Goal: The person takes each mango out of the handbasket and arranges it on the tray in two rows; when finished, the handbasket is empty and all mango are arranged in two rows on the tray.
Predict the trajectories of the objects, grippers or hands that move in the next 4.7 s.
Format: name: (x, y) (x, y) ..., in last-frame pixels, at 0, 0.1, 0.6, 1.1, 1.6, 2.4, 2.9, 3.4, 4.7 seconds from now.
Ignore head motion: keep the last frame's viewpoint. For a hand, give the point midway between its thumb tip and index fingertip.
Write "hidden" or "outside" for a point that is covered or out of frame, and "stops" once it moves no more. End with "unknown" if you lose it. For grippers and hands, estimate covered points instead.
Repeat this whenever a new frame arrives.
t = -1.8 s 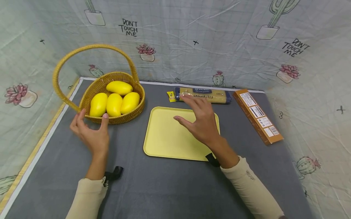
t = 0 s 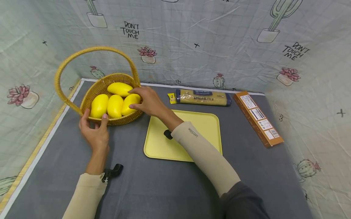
yellow mango: (131, 104) (131, 104) (128, 106) (127, 106) (126, 107) (129, 102) (134, 97) (146, 98) (167, 116)
right hand: (127, 99) (127, 100) (125, 102) (122, 103) (121, 106) (124, 98) (129, 94) (142, 95) (163, 112)

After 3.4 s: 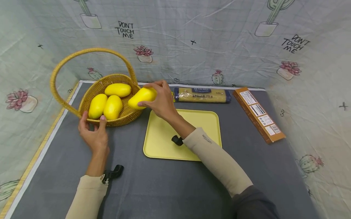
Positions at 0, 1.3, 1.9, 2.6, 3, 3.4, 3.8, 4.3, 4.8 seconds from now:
yellow mango: (142, 98) (164, 116) stops
right hand: (139, 95) (162, 111) (165, 114) (162, 112) (147, 107) (129, 104) (116, 104) (109, 106) (109, 107)

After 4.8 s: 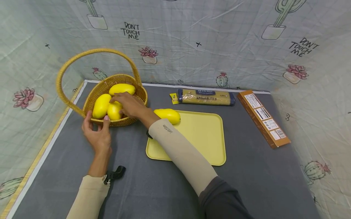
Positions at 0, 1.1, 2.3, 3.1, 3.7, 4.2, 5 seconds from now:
yellow mango: (115, 111) (117, 110) (129, 100) (146, 104) (162, 108) (177, 111) (200, 117)
right hand: (113, 107) (117, 107) (129, 99) (146, 104) (162, 107) (176, 111) (200, 115)

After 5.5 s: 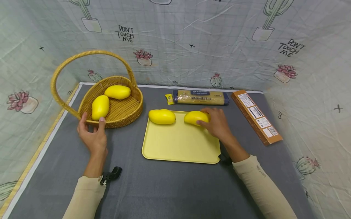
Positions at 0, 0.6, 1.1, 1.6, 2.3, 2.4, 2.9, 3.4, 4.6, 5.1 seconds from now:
yellow mango: (118, 92) (118, 92) (118, 92) (118, 92) (118, 92) (118, 92) (115, 92) (114, 92) (114, 100) (115, 100)
right hand: (198, 116) (182, 108) (150, 107) (124, 103) (112, 94) (111, 94) (110, 92) (111, 92) (114, 99) (116, 100)

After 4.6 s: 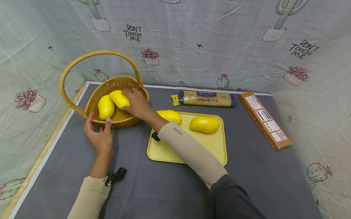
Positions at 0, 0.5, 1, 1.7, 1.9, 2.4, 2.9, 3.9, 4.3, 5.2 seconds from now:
yellow mango: (120, 100) (122, 100) (131, 107) (154, 129) (160, 135) (165, 140) (164, 140) (167, 140) stops
right hand: (120, 99) (122, 101) (131, 109) (154, 131) (160, 137) (165, 140) (161, 136) (118, 115) (107, 105) (101, 99)

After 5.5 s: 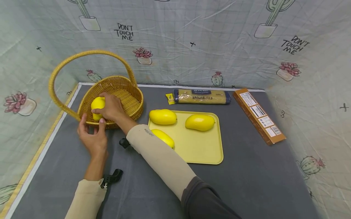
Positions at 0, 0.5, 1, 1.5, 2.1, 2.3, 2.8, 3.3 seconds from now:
yellow mango: (98, 108) (97, 108) (94, 103) (94, 100) (116, 108) (124, 113) (147, 126) (173, 133)
right hand: (93, 102) (95, 107) (91, 101) (91, 99) (114, 108) (123, 113) (145, 127) (172, 134)

